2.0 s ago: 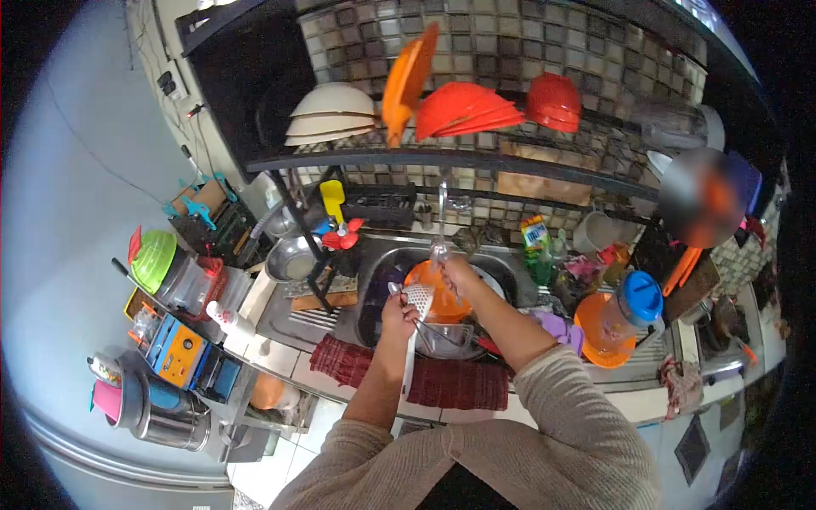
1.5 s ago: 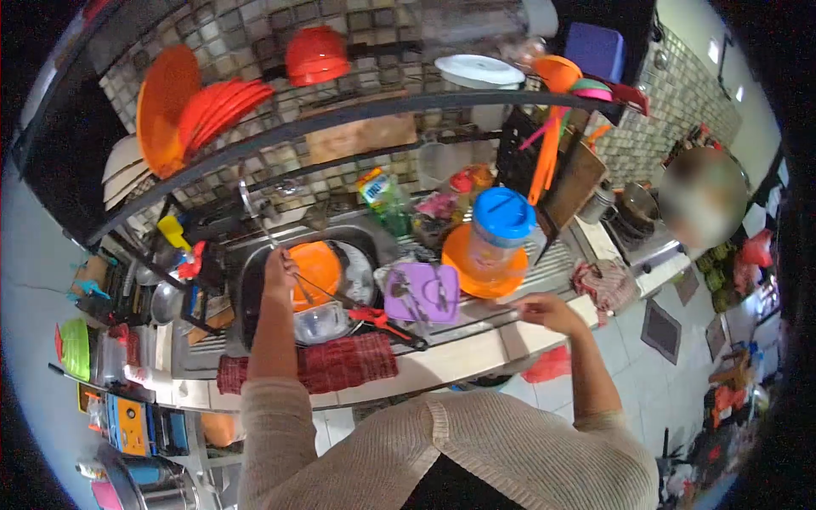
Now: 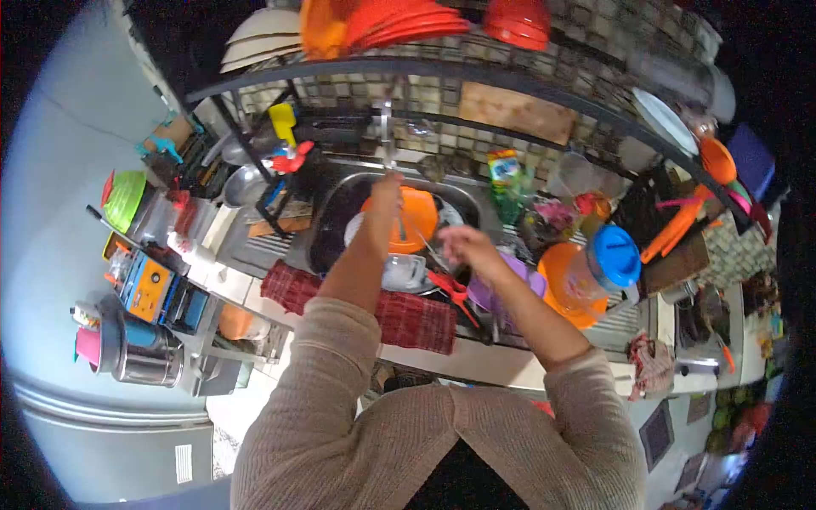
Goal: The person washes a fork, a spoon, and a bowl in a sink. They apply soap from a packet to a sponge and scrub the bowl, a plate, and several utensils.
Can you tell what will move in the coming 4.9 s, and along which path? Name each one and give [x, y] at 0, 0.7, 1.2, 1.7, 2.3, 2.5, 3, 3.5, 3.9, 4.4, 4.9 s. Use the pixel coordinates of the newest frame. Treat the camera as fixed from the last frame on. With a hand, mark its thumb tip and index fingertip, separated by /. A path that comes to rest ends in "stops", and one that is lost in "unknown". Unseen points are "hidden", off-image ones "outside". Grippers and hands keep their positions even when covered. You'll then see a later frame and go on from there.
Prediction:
metal spoon: [416, 233] [401, 208] [402, 215] [399, 210] [428, 234] [421, 229] [396, 217] [400, 226] [390, 207] [389, 205] [403, 203]
left hand: [397, 171]/[399, 180] [394, 169]/[391, 159] [394, 184]/[389, 175] [387, 175]/[385, 182] [395, 162]/[402, 167] [378, 154]/[384, 157] [390, 177]/[394, 174] [411, 192]/[415, 186] [385, 172]/[379, 184] [374, 173]/[383, 175] [396, 171]/[396, 172]
right hand: [452, 243]/[442, 238] [394, 199]/[390, 200] [396, 209]/[392, 214] [397, 207]/[395, 223] [414, 222]/[416, 220] [407, 215]/[413, 220] [400, 180]/[394, 182] [410, 199]/[404, 200] [387, 188]/[376, 203] [383, 175]/[375, 190] [398, 187]/[392, 196]

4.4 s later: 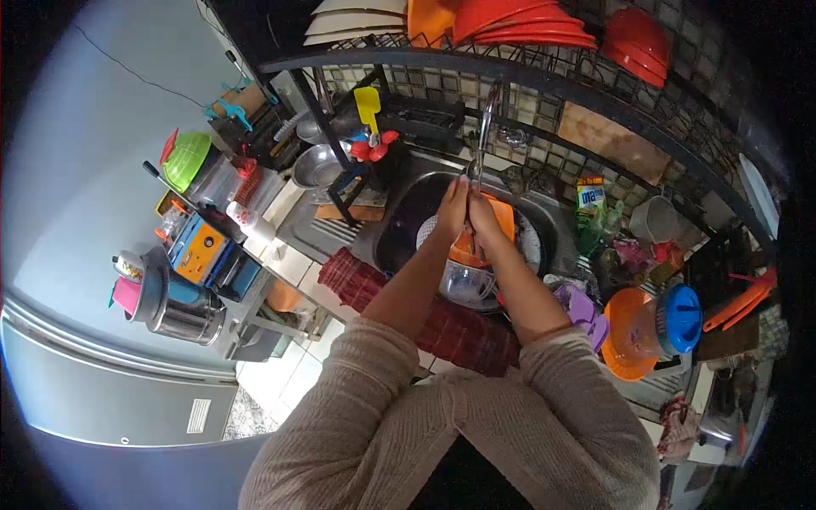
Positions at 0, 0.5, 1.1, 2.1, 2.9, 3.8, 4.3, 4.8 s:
metal spoon: [472, 217] [486, 217] [476, 220] [488, 218] [468, 227] [481, 212] [416, 118] [365, 95]
left hand: [462, 180]/[469, 182] [485, 181]/[484, 182] [480, 189]/[481, 183] [487, 177]/[503, 187] [466, 215]/[464, 214] [417, 204]/[418, 202] [313, 252]/[314, 258] [290, 299]/[292, 306]
right hand: [471, 183]/[460, 197] [486, 200]/[478, 208] [472, 183]/[465, 189] [489, 181]/[486, 192] [482, 183]/[472, 195] [479, 177]/[473, 194] [391, 128]/[401, 128] [338, 100]/[347, 105]

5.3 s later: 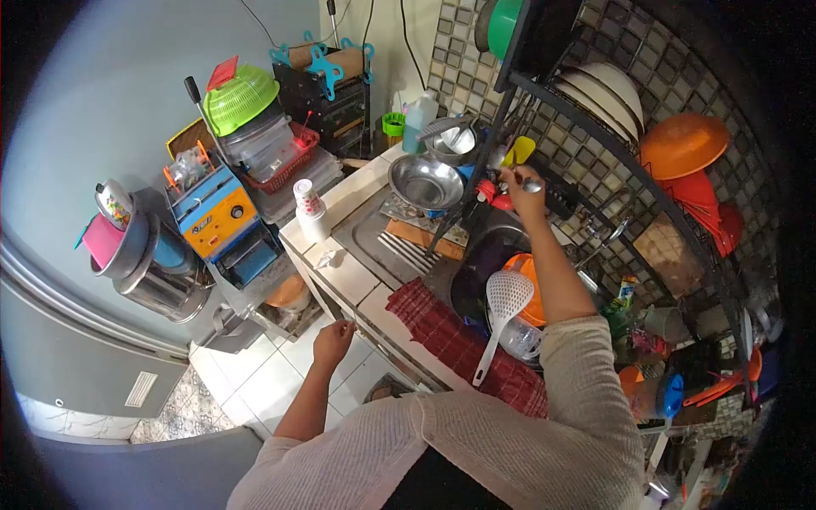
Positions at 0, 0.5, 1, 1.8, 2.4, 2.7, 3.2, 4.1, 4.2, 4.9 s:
metal fork: hidden hidden hidden hidden hidden hidden [606, 391] [554, 280] [561, 279] [562, 298]
left hand: [353, 325]/[350, 330] [353, 335]/[350, 336] [356, 345]/[352, 346] [338, 371]/[343, 373] [374, 377]/[380, 378] [423, 342]/[429, 354] [530, 328]/[528, 344] [354, 322]/[360, 317] [360, 325]/[365, 324] [368, 321]/[372, 321]
right hand: [502, 174]/[510, 178] [507, 188]/[512, 183] [515, 169]/[525, 170] [520, 164]/[549, 143] [561, 279]/[554, 260] [631, 350]/[622, 350] [602, 391]/[607, 390] [569, 253]/[558, 255] [572, 260]/[560, 262] [581, 265]/[567, 284]

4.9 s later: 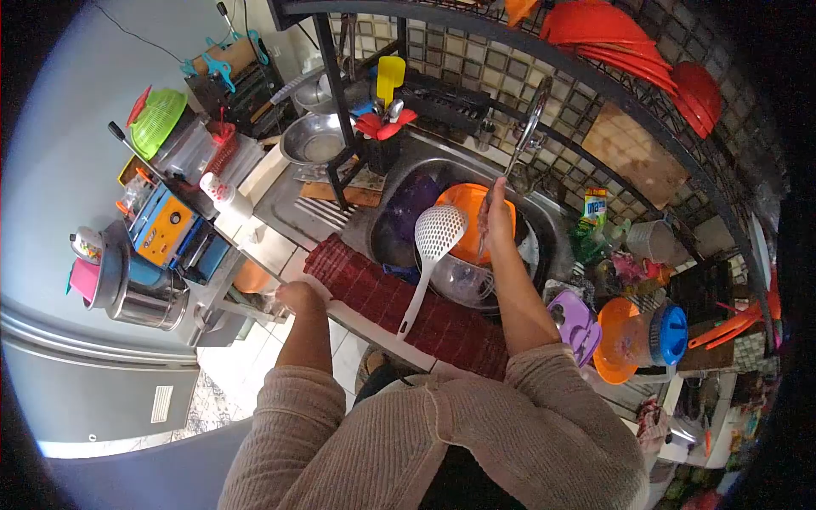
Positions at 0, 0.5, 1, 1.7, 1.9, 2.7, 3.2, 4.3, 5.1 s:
metal fork: [487, 224] [481, 224] [487, 225] [489, 203] [483, 216] [484, 203] [490, 203] [495, 181] [491, 199]
left hand: [283, 287]/[293, 287] [292, 283]/[291, 285] [279, 284]/[288, 287] [277, 284]/[285, 285] [280, 284]/[289, 281] [279, 284]/[286, 285] [280, 267]/[277, 266] [497, 159]/[505, 170] [474, 186]/[483, 190]
right hand: [503, 181]/[490, 207] [487, 187]/[480, 194] [496, 179]/[488, 201] [509, 163]/[492, 178] [497, 171]/[490, 185] [483, 173]/[482, 171] [495, 168]/[487, 186] [512, 163]/[499, 172] [497, 242]/[510, 201]

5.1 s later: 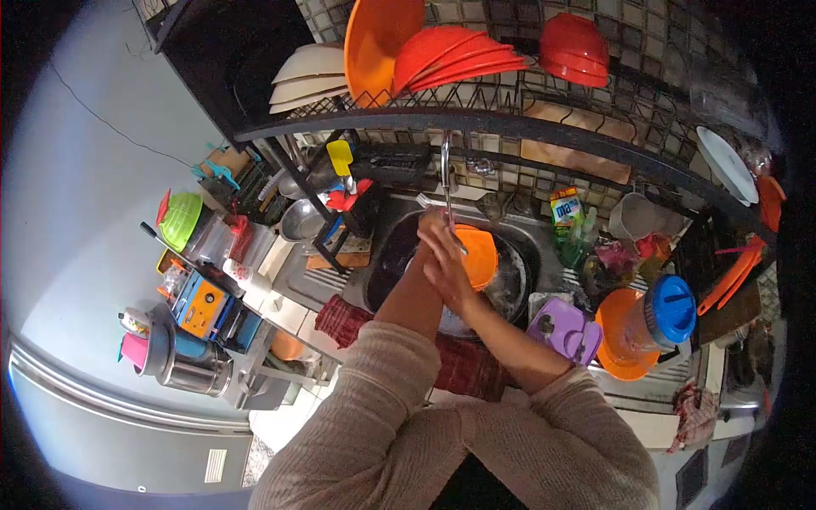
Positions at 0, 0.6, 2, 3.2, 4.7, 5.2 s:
metal fork: [451, 235] [448, 245] [466, 252] [448, 246] [453, 252] [437, 259]
metal spoon: hidden hidden [585, 329] [460, 252] [452, 255] [438, 260]
large metal spoon: hidden hidden [546, 346] hidden [570, 308] [462, 252]
left hand: [431, 228]/[444, 229] [447, 210]/[456, 221] [458, 216]/[460, 220] [448, 214]/[451, 215] [447, 211]/[451, 214] [431, 226]/[434, 224]
right hand: [422, 270]/[430, 233] [452, 213]/[455, 205] [589, 317]/[593, 310] [453, 225]/[448, 229] [557, 315]/[565, 309] [446, 219]/[447, 232]

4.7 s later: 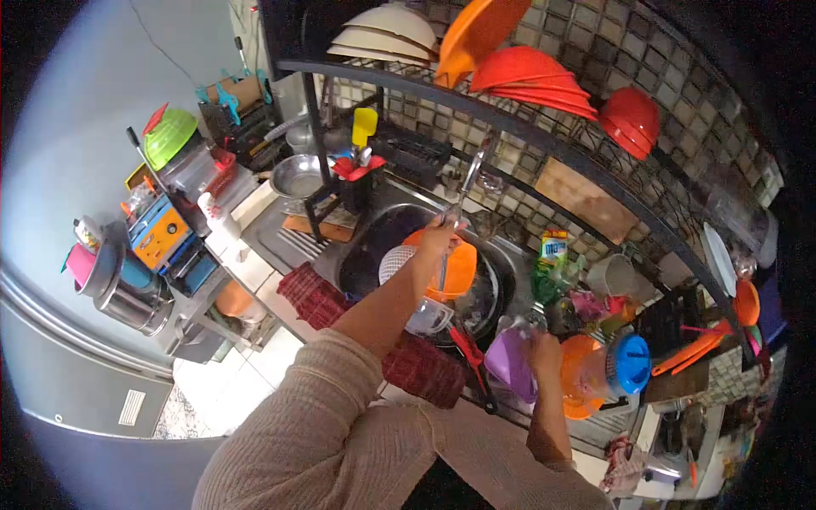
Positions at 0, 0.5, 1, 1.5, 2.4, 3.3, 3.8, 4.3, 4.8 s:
metal fork: [446, 255] [428, 257] [435, 261] [455, 253] [446, 245] [463, 244] [453, 249] [444, 249] [454, 252]
metal spoon: [445, 258] [430, 258] [436, 262] [456, 256] [448, 247] [466, 245] [454, 251] [445, 249] [456, 252]
large metal spoon: [535, 339] [454, 257] [449, 259] [465, 259] [448, 250] [469, 243] [455, 250] [446, 247] [463, 246]
left hand: [455, 214]/[455, 218] [434, 223]/[436, 222] [440, 214]/[445, 228] [453, 214]/[465, 228] [456, 221]/[456, 220] [461, 218]/[449, 230] [463, 226]/[462, 221] [446, 222]/[445, 225] [461, 226]/[465, 223]
right hand: [525, 342]/[533, 338] [452, 221]/[448, 234] [451, 238]/[446, 243] [472, 249]/[466, 246] [444, 260]/[437, 266] [466, 254]/[460, 269] [463, 251]/[452, 270] [448, 253]/[435, 263] [463, 255]/[453, 264]

